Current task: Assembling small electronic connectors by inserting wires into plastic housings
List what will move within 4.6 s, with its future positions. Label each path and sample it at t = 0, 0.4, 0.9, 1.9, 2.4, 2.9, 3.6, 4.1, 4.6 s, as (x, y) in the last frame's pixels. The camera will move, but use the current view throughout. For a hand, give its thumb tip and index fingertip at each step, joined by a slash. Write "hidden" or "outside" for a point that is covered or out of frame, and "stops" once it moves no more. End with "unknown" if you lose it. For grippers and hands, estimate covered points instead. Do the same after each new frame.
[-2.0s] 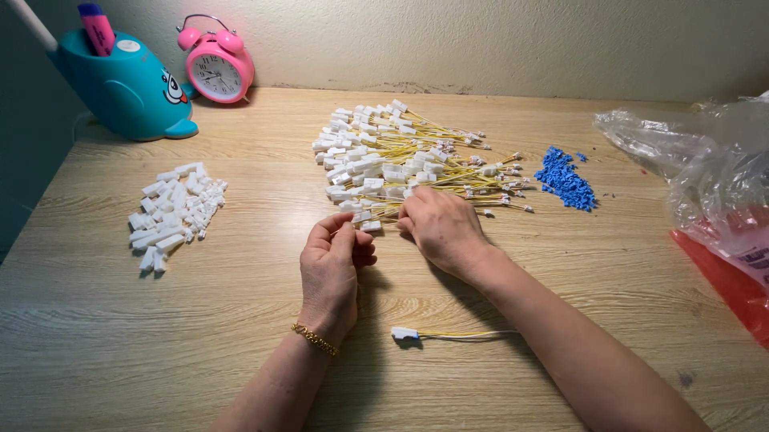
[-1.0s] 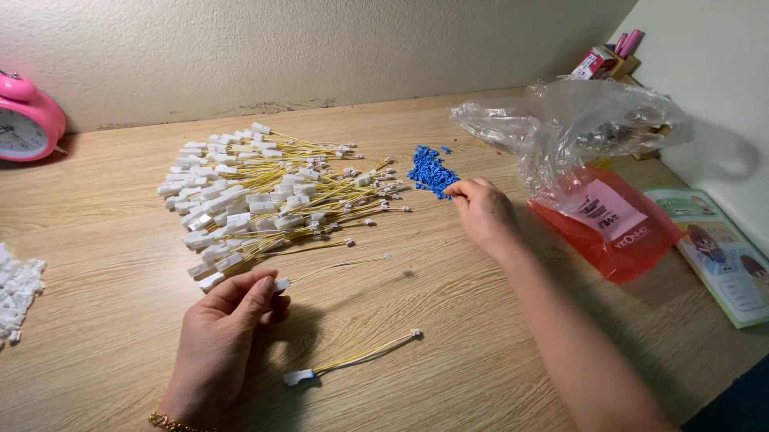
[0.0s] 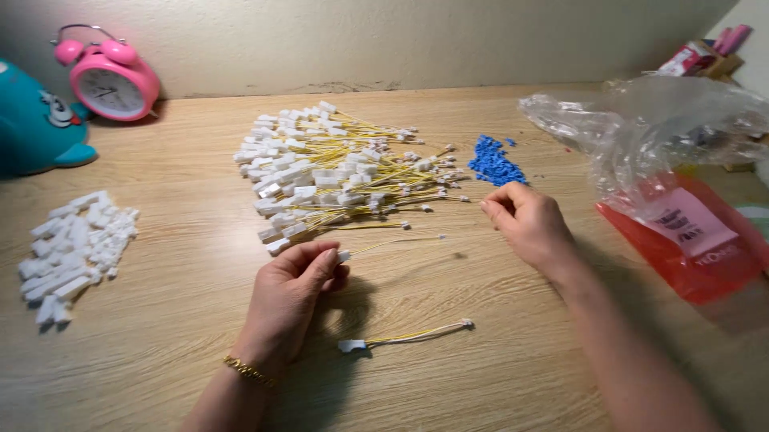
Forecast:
yellow wire with white connector: (387, 244) (341, 247) (379, 223) (379, 235) (381, 239) (366, 261) (404, 324) stops
yellow wire with white connector: hidden hidden hidden hidden hidden hidden (346, 231) (377, 230) (382, 242)
small blue plastic clip: hidden (354, 244) (352, 245) (350, 250) (348, 255) (353, 261) hidden hidden hidden
left hand: (333, 255)/(338, 246) (330, 247)/(331, 238) (340, 253)/(339, 242) (332, 253)/(335, 240) (333, 253)/(337, 242) (343, 257)/(346, 246) (320, 277)/(326, 255) (315, 255)/(310, 223) (344, 261)/(340, 238)
right hand: (487, 205)/(489, 208) (349, 248)/(353, 238) (345, 249)/(354, 239) (348, 254)/(346, 243) (351, 262)/(345, 253) (373, 271)/(359, 273) (353, 229)/(370, 227) (383, 221)/(390, 228) (390, 239)/(394, 249)

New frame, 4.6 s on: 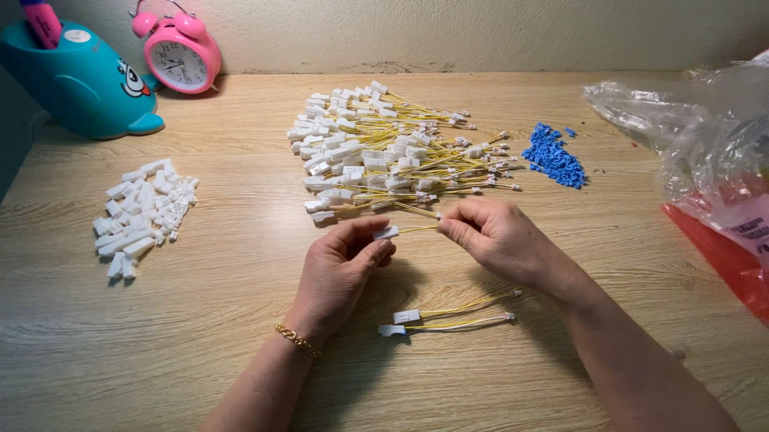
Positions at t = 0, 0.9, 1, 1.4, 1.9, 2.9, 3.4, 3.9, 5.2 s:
yellow wire with white connector: (430, 227) (432, 234) (432, 234) (431, 235) (437, 231) (395, 233) (388, 230) (391, 232) (398, 232)
small blue plastic clip: hidden hidden hidden hidden (464, 196) (399, 231) (393, 228) (397, 231) (405, 231)
left hand: (390, 243)/(388, 220) (380, 238)/(385, 234) (383, 239)/(387, 234) (383, 239)/(388, 235) (384, 232)/(386, 226) (387, 235)/(389, 225) (380, 230)/(385, 221) (379, 229)/(387, 222) (393, 232)/(396, 222)
right hand: (440, 225)/(442, 235) (555, 178)/(537, 166) (564, 179)/(549, 167) (529, 186)/(530, 182) (472, 199)/(462, 189) (396, 233)/(398, 226) (400, 239)/(391, 223) (391, 236)/(392, 224) (399, 230)/(399, 226)

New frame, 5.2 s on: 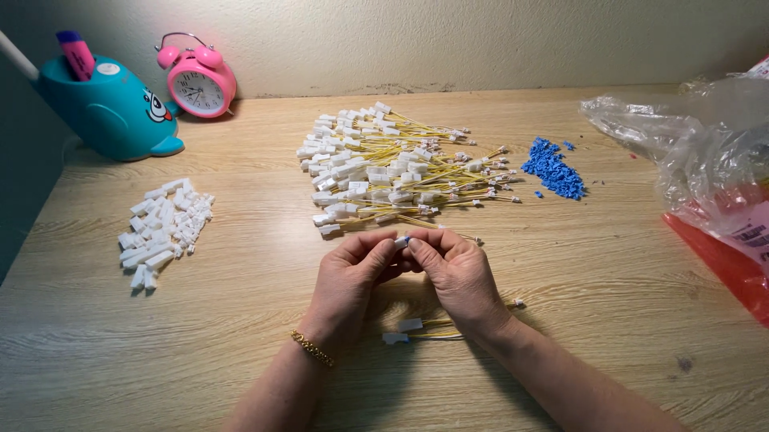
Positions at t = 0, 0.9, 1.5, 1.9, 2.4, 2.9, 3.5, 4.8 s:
yellow wire with white connector: (401, 242) (445, 248) (445, 302) stops
yellow wire with white connector: hidden hidden (364, 223) (361, 218) (401, 231) (434, 246) (432, 230) (404, 240)
small blue plastic clip: (407, 240) (406, 249) (413, 273) (417, 290) (423, 311) (423, 311) (423, 311) hidden
small blue plastic clip: hidden hidden hidden hidden (541, 193) (541, 193) hidden (403, 238)
left hand: (396, 241)/(398, 232) (400, 246)/(403, 240) (408, 267)/(406, 267) (404, 262)/(406, 264) (390, 256)/(381, 222) (395, 254)/(402, 244) (388, 247)/(395, 237) (392, 246)/(399, 237)
right hand: (401, 239)/(401, 236) (416, 264)/(404, 247) (370, 226)/(372, 221) (368, 216)/(374, 211) (416, 219)/(417, 227) (544, 189)/(544, 186) (536, 185)/(539, 187) (405, 243)/(407, 243)

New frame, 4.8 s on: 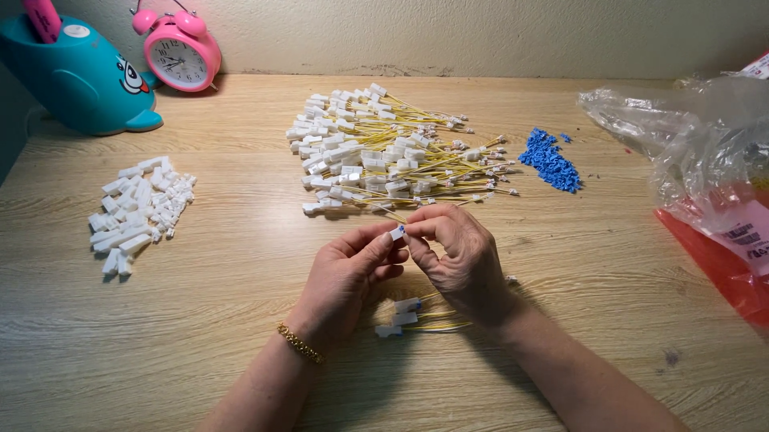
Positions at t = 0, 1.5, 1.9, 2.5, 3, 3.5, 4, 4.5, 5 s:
yellow wire with white connector: (401, 230) (398, 196) (382, 183) (397, 196) (411, 236) (412, 243) (445, 246) (413, 248) (410, 245)
small blue plastic clip: (401, 228) (390, 218) (387, 219) (403, 230) (419, 240) (414, 242) stops
left hand: (389, 235)/(396, 226) (350, 215)/(355, 202) (330, 209)/(335, 200) (349, 215)/(353, 203) (396, 240)/(398, 227) (399, 242)/(405, 232) stops
right hand: (404, 233)/(406, 233) (413, 246)/(409, 244) (390, 223)/(390, 213) (409, 245)/(406, 245) (422, 244)/(418, 232) (416, 246)/(418, 241) (417, 249)/(416, 241) (416, 250)/(412, 234) (411, 248)/(412, 244)

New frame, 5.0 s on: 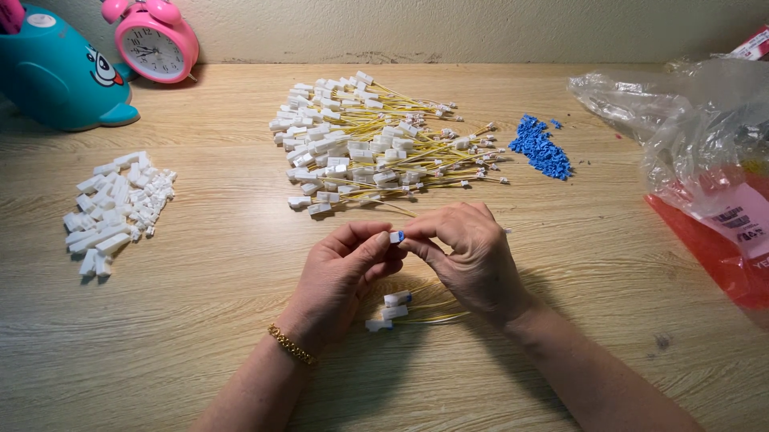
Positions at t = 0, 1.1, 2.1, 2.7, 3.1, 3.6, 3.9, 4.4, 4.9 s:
yellow wire with white connector: (399, 238) (389, 244) (429, 288) stops
yellow wire with white connector: hidden (401, 210) (401, 195) (428, 226) (425, 219) (423, 222) (425, 224) (423, 225) (391, 215)
small blue plastic clip: hidden hidden hidden hidden (547, 171) (520, 225) (514, 230) (467, 205) (402, 213)
left hand: (386, 236)/(390, 227) (380, 237)/(387, 233) (363, 221)/(352, 208) (363, 227)/(370, 220) (363, 227)/(372, 217) (364, 229)/(374, 219) (365, 230)/(376, 221) (369, 230)/(379, 221) (372, 224)/(376, 211)
right hand: (399, 241)/(400, 236) (399, 264)/(385, 253) (410, 195)/(419, 201) (553, 168)/(546, 163) (575, 177)/(549, 173) (543, 200)/(535, 196) (514, 231)/(518, 226) (475, 202)/(468, 203) (403, 218)/(400, 205)

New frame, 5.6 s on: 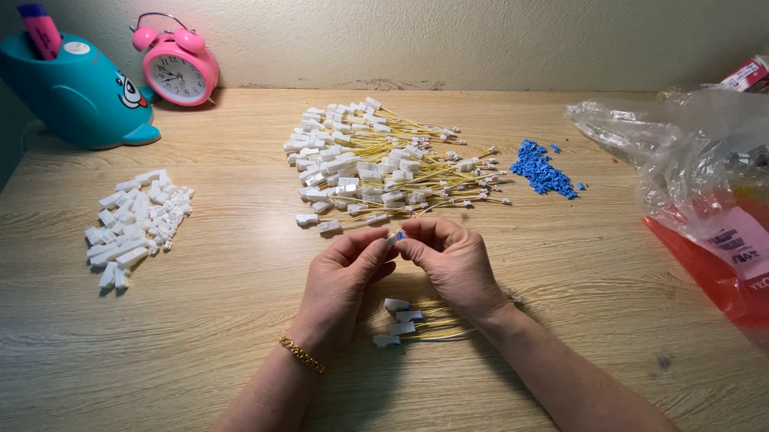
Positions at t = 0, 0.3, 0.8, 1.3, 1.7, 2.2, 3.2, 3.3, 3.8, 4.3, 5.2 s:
yellow wire with white connector: (394, 239) (394, 240) (394, 243) (395, 242) (429, 235) (431, 241) (441, 313) stops
yellow wire with white connector: hidden hidden hidden hidden hidden (367, 220) (349, 220) (348, 217) (401, 231) (432, 232) (435, 230)
small blue plastic clip: (400, 235) (399, 237) (399, 241) (400, 240) (396, 242) (387, 247) hidden hidden hidden hidden hidden
left hand: (385, 241)/(387, 230) (385, 240)/(387, 230) (386, 243)/(388, 233) (389, 244)/(391, 234) (379, 241)/(383, 232) (375, 241)/(379, 233) (395, 253)/(397, 250) (393, 252)/(396, 249) (372, 242)/(379, 243) (377, 248)/(386, 242) (377, 248)/(385, 236)
right hand: (392, 242)/(400, 226) (393, 239)/(398, 225) (393, 244)/(397, 228) (395, 242)/(398, 230) (404, 248)/(397, 237) (398, 260)/(384, 242) (351, 221)/(356, 214) (350, 218)/(355, 213) (403, 228)/(402, 226) (512, 182)/(505, 169) (522, 217)/(522, 205)

